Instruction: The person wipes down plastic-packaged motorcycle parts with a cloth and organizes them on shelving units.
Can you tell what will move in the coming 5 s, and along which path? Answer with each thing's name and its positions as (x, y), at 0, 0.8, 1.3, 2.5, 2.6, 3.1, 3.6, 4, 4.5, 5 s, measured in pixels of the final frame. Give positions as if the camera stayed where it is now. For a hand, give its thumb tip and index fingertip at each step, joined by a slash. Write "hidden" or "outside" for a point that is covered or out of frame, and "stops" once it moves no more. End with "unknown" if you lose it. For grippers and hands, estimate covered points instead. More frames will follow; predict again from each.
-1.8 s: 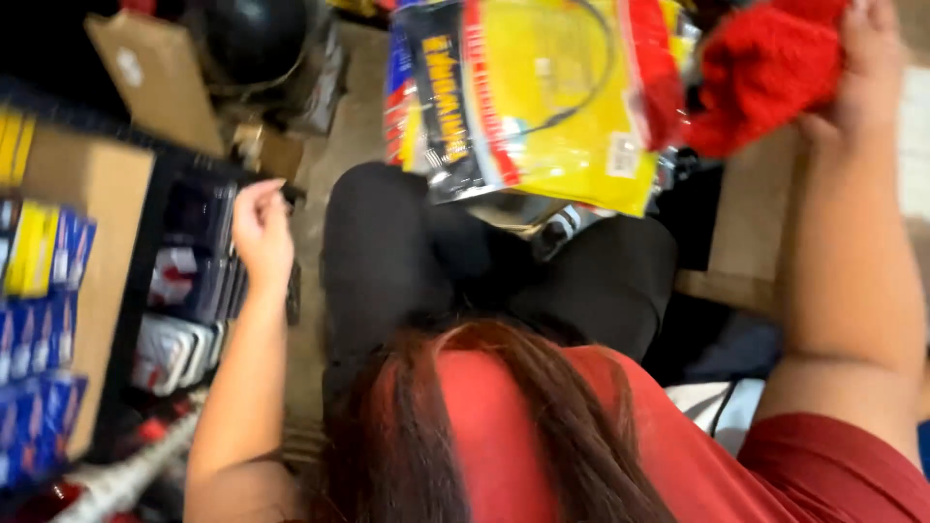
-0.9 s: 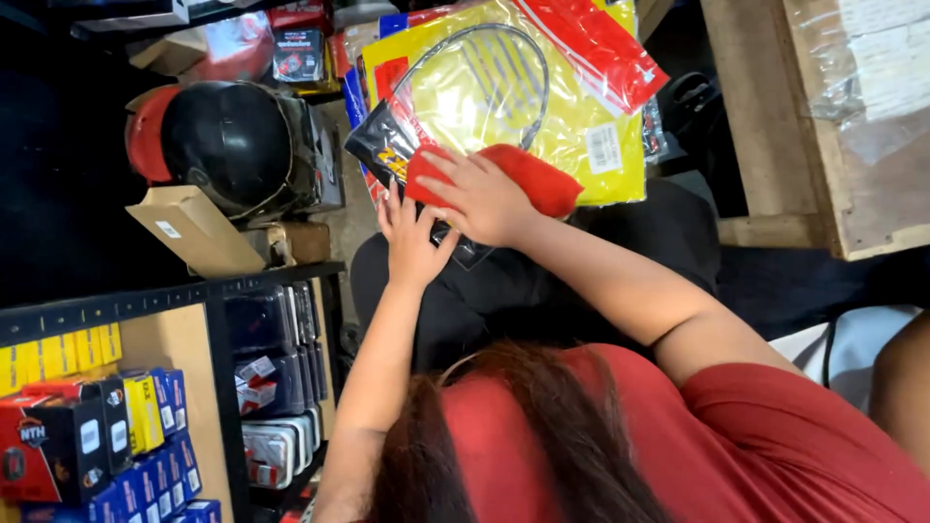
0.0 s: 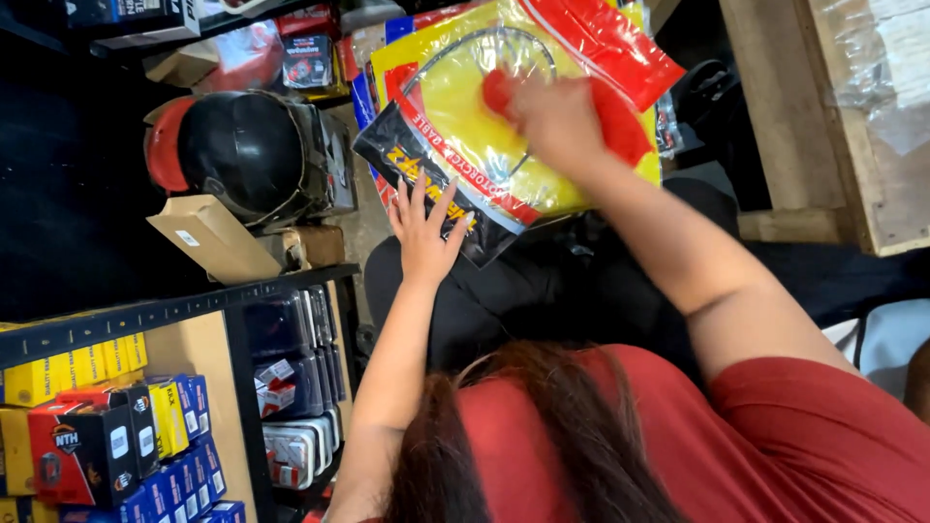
red cloth: (581, 113) (509, 58) (577, 31) (598, 154) (548, 208) (583, 130) (549, 168) (521, 198) (589, 79) (563, 90)
clear motorcycle cable packet with red and black ends: (509, 116) (515, 113) (501, 111) (494, 123) (492, 115) (473, 115) (472, 110) (475, 83) (472, 94) (470, 103)
left hand: (467, 220)/(454, 186) (467, 222)/(453, 185) (461, 220)/(447, 185) (455, 218)/(440, 186) (454, 218)/(438, 185) (456, 220)/(434, 182) (456, 220)/(434, 184) (458, 220)/(434, 191) (462, 209)/(435, 173) (462, 205)/(434, 170)
right hand: (519, 121)/(511, 102) (448, 37)/(455, 3) (514, 26)/outside (543, 152)/(545, 111) (502, 209)/(489, 169) (534, 122)/(538, 70) unknown

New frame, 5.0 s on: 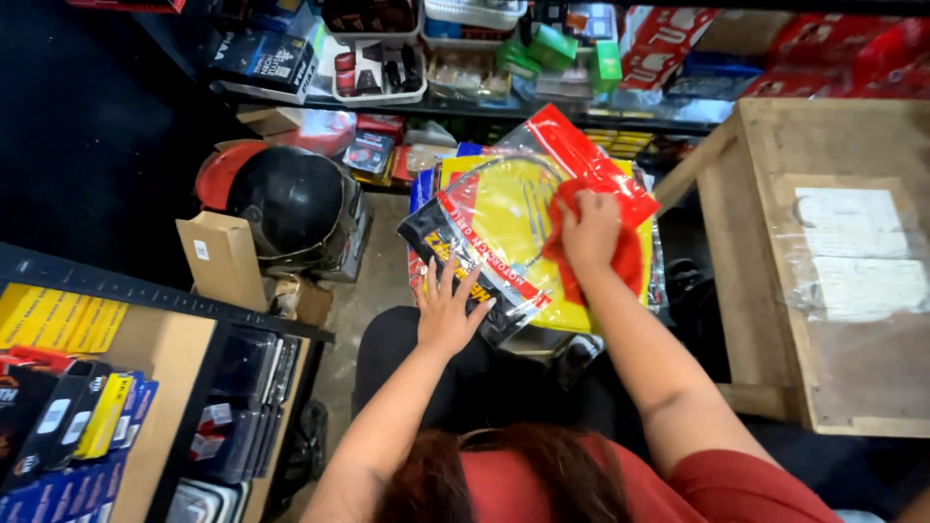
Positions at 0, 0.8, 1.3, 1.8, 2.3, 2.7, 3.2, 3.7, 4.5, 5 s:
red cloth: (596, 240) (610, 222) (614, 248) (546, 284) (620, 208) (630, 201) (536, 292) (603, 235) (522, 310) (569, 252)
clear motorcycle cable packet with red and black ends: (520, 225) (521, 223) (532, 219) (541, 217) (534, 214) (533, 209) (539, 206) (536, 215) (522, 203) (527, 197)
left hand: (488, 301)/(476, 265) (488, 304)/(477, 267) (498, 301)/(487, 264) (485, 307)/(482, 274) (494, 299)/(483, 263) (493, 298)/(481, 264) (477, 300)/(470, 276) (493, 296)/(484, 260) (507, 301)/(493, 266) (510, 300)/(507, 270)
right hand: (564, 207)/(573, 199) (590, 186)/(600, 168) (570, 221)/(592, 196) (495, 268)/(508, 233) (569, 172)/(606, 147) (593, 158)/(607, 145) (482, 302)/(485, 270) (556, 211)/(591, 185) (493, 301)/(500, 275) (545, 221)/(564, 194)

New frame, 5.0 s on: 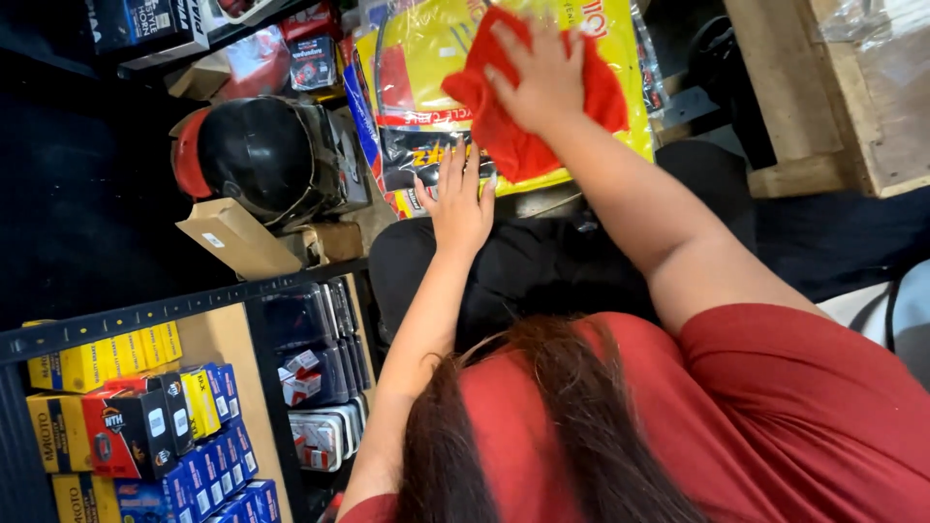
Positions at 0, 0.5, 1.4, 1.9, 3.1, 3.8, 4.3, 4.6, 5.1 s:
red cloth: (535, 99) (525, 72) (507, 23) (520, 17) (447, 38) (509, 127) (486, 61) (465, 141) (477, 44)
clear motorcycle cable packet with red and black ends: (458, 55) (473, 67) (551, 83) (551, 75) (475, 149) (461, 134) (454, 123) (451, 113) (456, 103)
left hand: (491, 184)/(474, 153) (491, 194)/(475, 156) (484, 185)/(489, 173) (494, 186)/(495, 151) (445, 181)/(428, 142) (442, 181)/(425, 144) (447, 165)/(421, 128) (444, 164)/(417, 126) (449, 164)/(439, 128)

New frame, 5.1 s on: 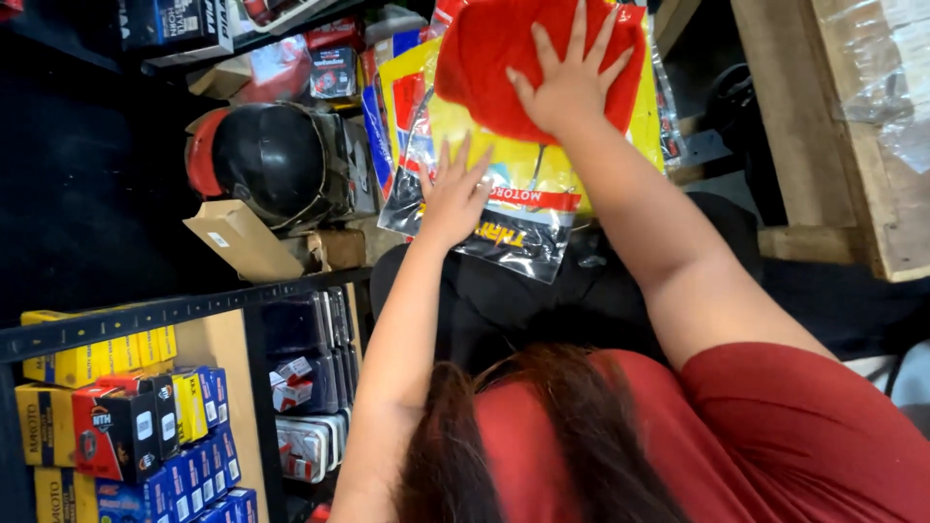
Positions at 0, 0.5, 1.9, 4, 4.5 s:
red cloth: (535, 65) (548, 98) (533, 111) hidden (546, 172)
clear motorcycle cable packet with red and black ends: (506, 123) (505, 119) (509, 107) (501, 144) (507, 135)
left hand: (492, 184)/(485, 146) (503, 189)/(496, 160) (485, 227)/(471, 194) (480, 248)/(487, 210) (481, 251)/(486, 228)
right hand: (512, 76)/(537, 25) (516, 171)/(539, 105) (512, 80)/(508, 60) unknown

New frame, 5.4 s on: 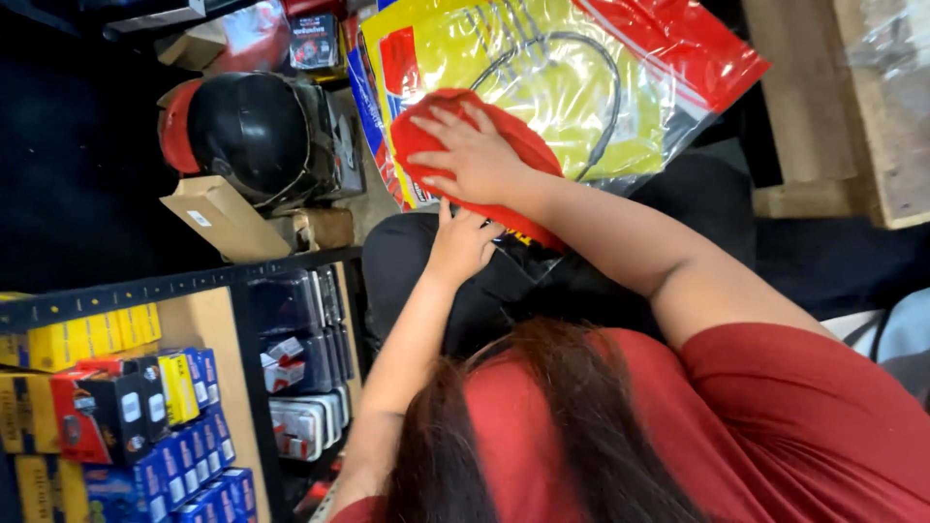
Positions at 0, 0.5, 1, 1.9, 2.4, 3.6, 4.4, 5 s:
red cloth: (480, 163) (551, 80) (550, 85) (513, 159) (572, 54) (457, 180) (563, 164) (542, 144)
clear motorcycle cable packet with red and black ends: (581, 116) (588, 124) (579, 121) (562, 118) (566, 137) (560, 113) (552, 115) (545, 125)
left hand: (490, 244)/(505, 229) (490, 240)/(526, 207) (476, 225)/(484, 181) (464, 234)/(479, 192) (467, 236)/(483, 190) (476, 228)/(472, 195) (468, 223)/(477, 177) (466, 233)/(470, 182)
right hand: (434, 186)/(416, 162) (499, 57)/(498, 16) (501, 61)/(501, 24) (475, 157)/(473, 115) (528, 36)/outside (433, 176)/(425, 161) (514, 169)/(524, 115) (486, 148)/(494, 98)

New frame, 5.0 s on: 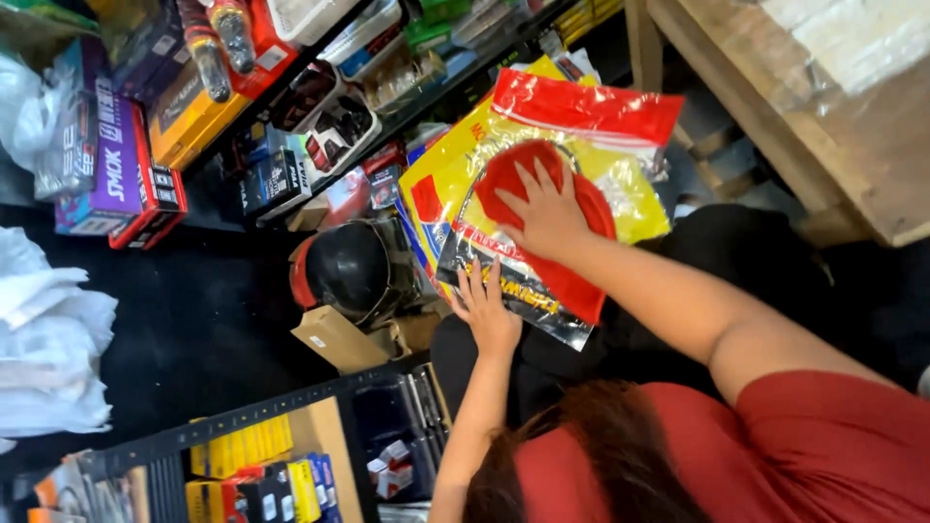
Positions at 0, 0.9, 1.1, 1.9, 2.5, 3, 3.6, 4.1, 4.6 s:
red cloth: (549, 218) (500, 253) (528, 217) (587, 158) (583, 163) (549, 158) (496, 184) (510, 138) (506, 177)
clear motorcycle cable packet with red and black ends: (552, 200) (544, 172) (536, 185) (534, 197) (528, 195) (532, 193) (534, 192) (530, 203) (524, 192)
left hand: (506, 306)/(497, 262) (518, 294)/(499, 265) (512, 296)/(498, 263) (528, 293)/(506, 258) stops
right hand: (502, 232)/(501, 192) (467, 274)/(455, 243) (493, 221)/(491, 184) (549, 154)/(542, 127) (529, 165)/(541, 119) (508, 155)/(502, 129) (455, 196)/(454, 156) (464, 146)/(473, 106) (475, 188)/(465, 160)

